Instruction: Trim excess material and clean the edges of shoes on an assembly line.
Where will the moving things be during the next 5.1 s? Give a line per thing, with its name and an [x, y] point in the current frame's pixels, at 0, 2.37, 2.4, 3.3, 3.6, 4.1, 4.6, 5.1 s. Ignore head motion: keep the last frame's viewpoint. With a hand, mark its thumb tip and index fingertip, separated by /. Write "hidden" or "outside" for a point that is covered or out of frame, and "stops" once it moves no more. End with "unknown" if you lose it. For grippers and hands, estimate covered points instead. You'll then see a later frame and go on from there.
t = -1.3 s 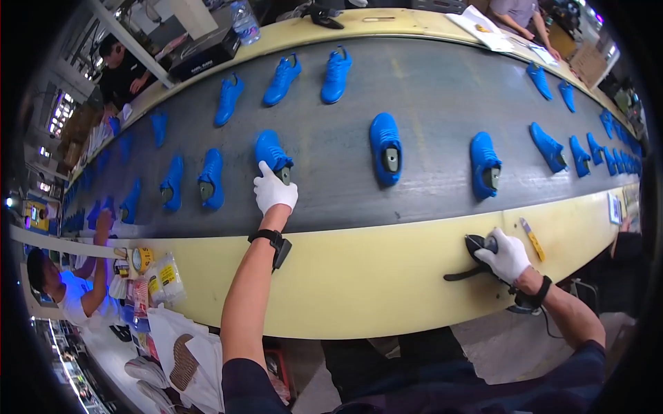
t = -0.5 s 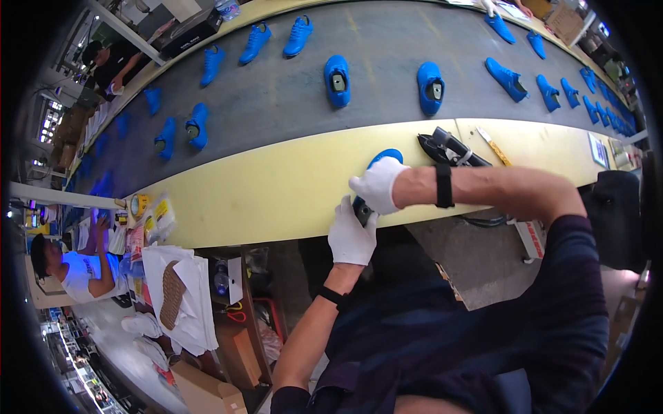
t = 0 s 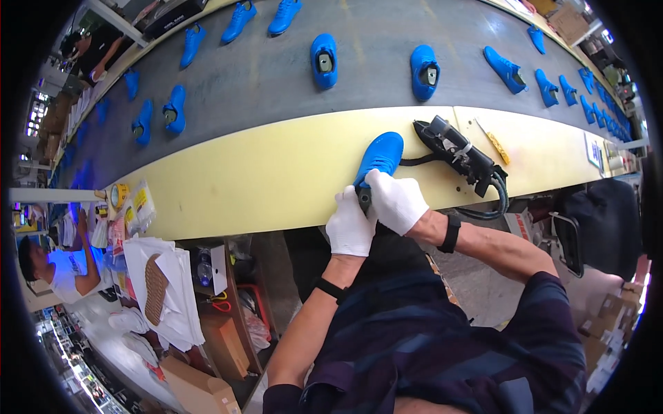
yellow-handled knife: [493, 142] [405, 181] [404, 180] [403, 174] [424, 193] [404, 208] [401, 184] [397, 161]
left hand: [371, 204]/[351, 190] [373, 199]/[370, 180] [373, 199]/[369, 180] [376, 194]/[368, 180] [386, 199]/[374, 182] [404, 208]/[386, 185] [405, 205]/[393, 183] [399, 202]/[381, 184]
right hand: [375, 195]/[375, 184] [417, 186]/[413, 183] [415, 185]/[411, 183] [423, 182]/[428, 174] [442, 211]/[435, 193] [420, 226]/[415, 197] [415, 206]/[416, 197] [410, 158]/[406, 154]

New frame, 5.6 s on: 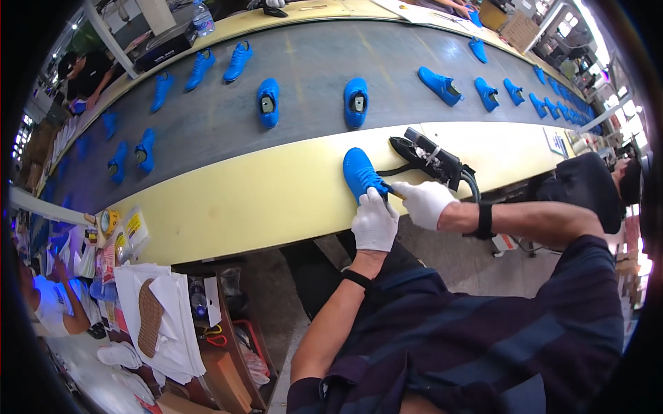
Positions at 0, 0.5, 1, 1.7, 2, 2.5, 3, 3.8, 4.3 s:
blue sneaker: [365, 178] [357, 172] [358, 173] [347, 185] [360, 174] [372, 170] [374, 177] [383, 171] [379, 169]
yellow-handled knife: [393, 190] [385, 173] [377, 157] [359, 175] [372, 164] [397, 144] [428, 119] [464, 151] [464, 151]
left hand: [385, 202]/[369, 187] [387, 198]/[377, 176] [382, 199]/[366, 181] [369, 207]/[351, 190] [379, 203]/[366, 188] [382, 203]/[376, 185] [356, 197]/[353, 174] [371, 203]/[352, 180] [379, 205]/[364, 191]
right hand: [407, 205]/[396, 189] [389, 198]/[383, 178] [393, 144]/[389, 143] [356, 179]/[357, 166] [384, 197]/[393, 183] [406, 207]/[401, 195] [437, 120]/[435, 118] [375, 196]/[372, 187] [377, 192]/[372, 187]

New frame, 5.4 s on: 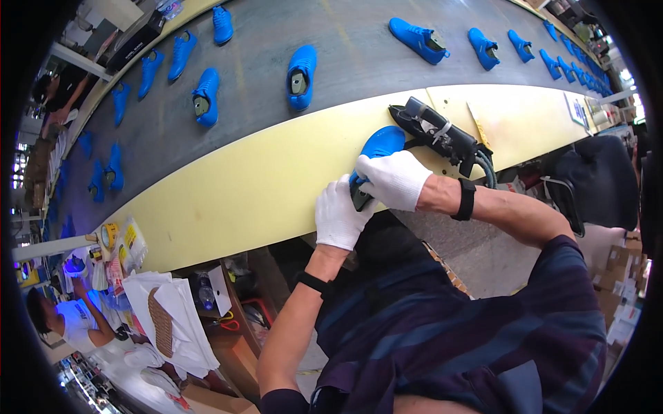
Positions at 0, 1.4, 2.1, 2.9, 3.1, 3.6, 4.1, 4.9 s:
blue sneaker: [377, 155] [377, 150] [367, 169] [359, 202] [349, 214] [351, 202] [367, 183] [199, 166]
black handheld iron: [436, 132] [436, 132] [436, 132] [436, 132] [436, 132] [436, 145] [449, 149] [451, 136]
left hand: [368, 199]/[350, 178] [367, 194]/[350, 177] [361, 201]/[341, 187] [343, 220]/[371, 222] [322, 224]/[368, 231] [321, 196]/[373, 203] [342, 171]/[384, 184] [180, 194]/[201, 200]
right hand: [368, 186]/[370, 175] [366, 186]/[372, 179] [393, 155]/[395, 155] [364, 219]/[351, 203] [369, 193]/[354, 184] [427, 153]/[438, 144] [435, 181]/[456, 163] [426, 121]/[439, 115]

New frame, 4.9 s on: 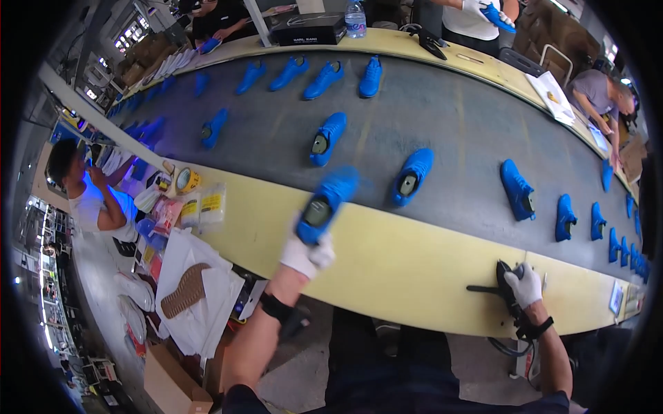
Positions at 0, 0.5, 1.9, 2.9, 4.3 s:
blue sneaker: [326, 204] [269, 137] [244, 138] stops
blue sneaker: [327, 139] [327, 139] [437, 298] [418, 307] [491, 297]
black handheld iron: [515, 293] [516, 294] [518, 292] [519, 297] [540, 330]
left hand: [292, 212]/[313, 236] [275, 139]/[281, 154] [417, 319]/[414, 289] [413, 342]/[388, 311] [491, 312]/[490, 287]
right hand: [508, 275]/[518, 274] [512, 285]/[522, 281] [511, 273]/[520, 271] [512, 274]/[519, 273] [531, 306]/[536, 302]

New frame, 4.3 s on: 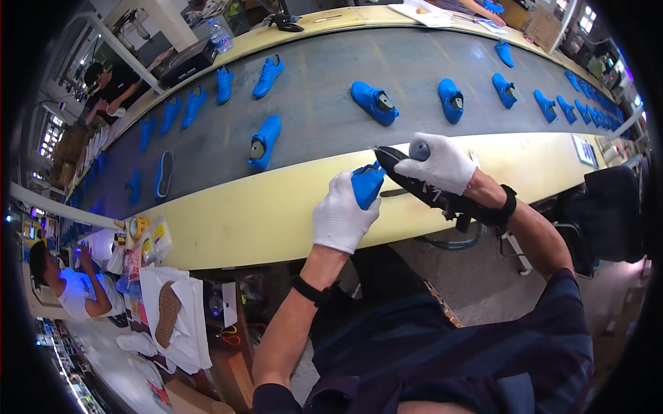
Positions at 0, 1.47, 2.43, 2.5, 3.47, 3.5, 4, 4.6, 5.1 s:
blue sneaker: [366, 184] [215, 148] stops
blue sneaker: [265, 143] [267, 128] [351, 221] [354, 221] [358, 207] [357, 209] [354, 207] [357, 209] [355, 216]
black handheld iron: [425, 184] [439, 181] [439, 185] [440, 184] [459, 188] stops
left hand: [374, 197]/[350, 174] [274, 157]/[254, 140] [348, 254]/[326, 223] [354, 256]/[331, 224] [367, 241]/[345, 219] [367, 241]/[345, 220] [366, 244]/[343, 224] [364, 241]/[347, 218] [360, 242]/[346, 234]
right hand: [397, 168]/[414, 165] [418, 177]/[430, 174] [418, 171]/[430, 166] [417, 171]/[429, 165] [368, 241]/[365, 234] [367, 242]/[365, 235] [357, 239]/[355, 232] [363, 242]/[364, 237] [363, 245]/[363, 240]

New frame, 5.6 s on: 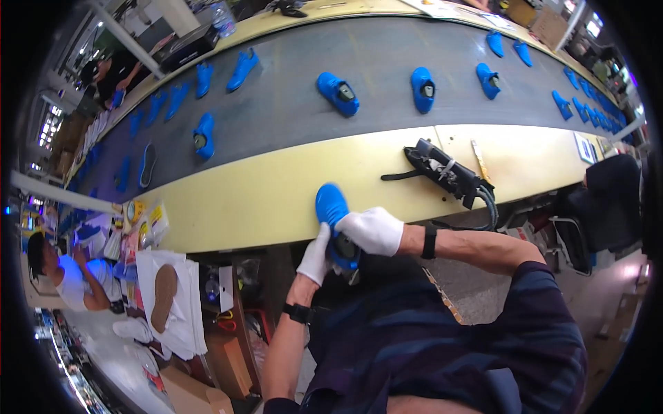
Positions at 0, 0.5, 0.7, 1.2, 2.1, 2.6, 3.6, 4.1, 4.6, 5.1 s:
blue sneaker: [337, 224] [340, 220] [341, 209] [355, 199] [256, 111] stops
blue sneaker: [338, 93] [338, 93] [338, 93] [338, 93] [338, 93] [333, 84] [357, 187] [365, 172] [378, 175] [385, 170]
black handheld iron: [445, 172] [440, 170] [438, 174] [417, 179] [451, 154] [460, 155] [474, 155] stops
left hand: [324, 224]/[343, 230] [316, 213]/[350, 212] [317, 199]/[350, 203] [337, 187]/[367, 196] [306, 102]/[307, 120] [326, 96]/[328, 99] [354, 218]/[338, 205] [363, 208]/[345, 197] [367, 209]/[349, 187] [369, 205]/[357, 189]
right hand: [348, 232]/[341, 228] [425, 155]/[432, 137] [425, 168]/[435, 160] [398, 191]/[416, 175] [436, 154]/[447, 147] [436, 156]/[448, 154] [354, 216]/[350, 195] [367, 205]/[367, 195] [386, 200]/[384, 187] [378, 226]/[374, 197]

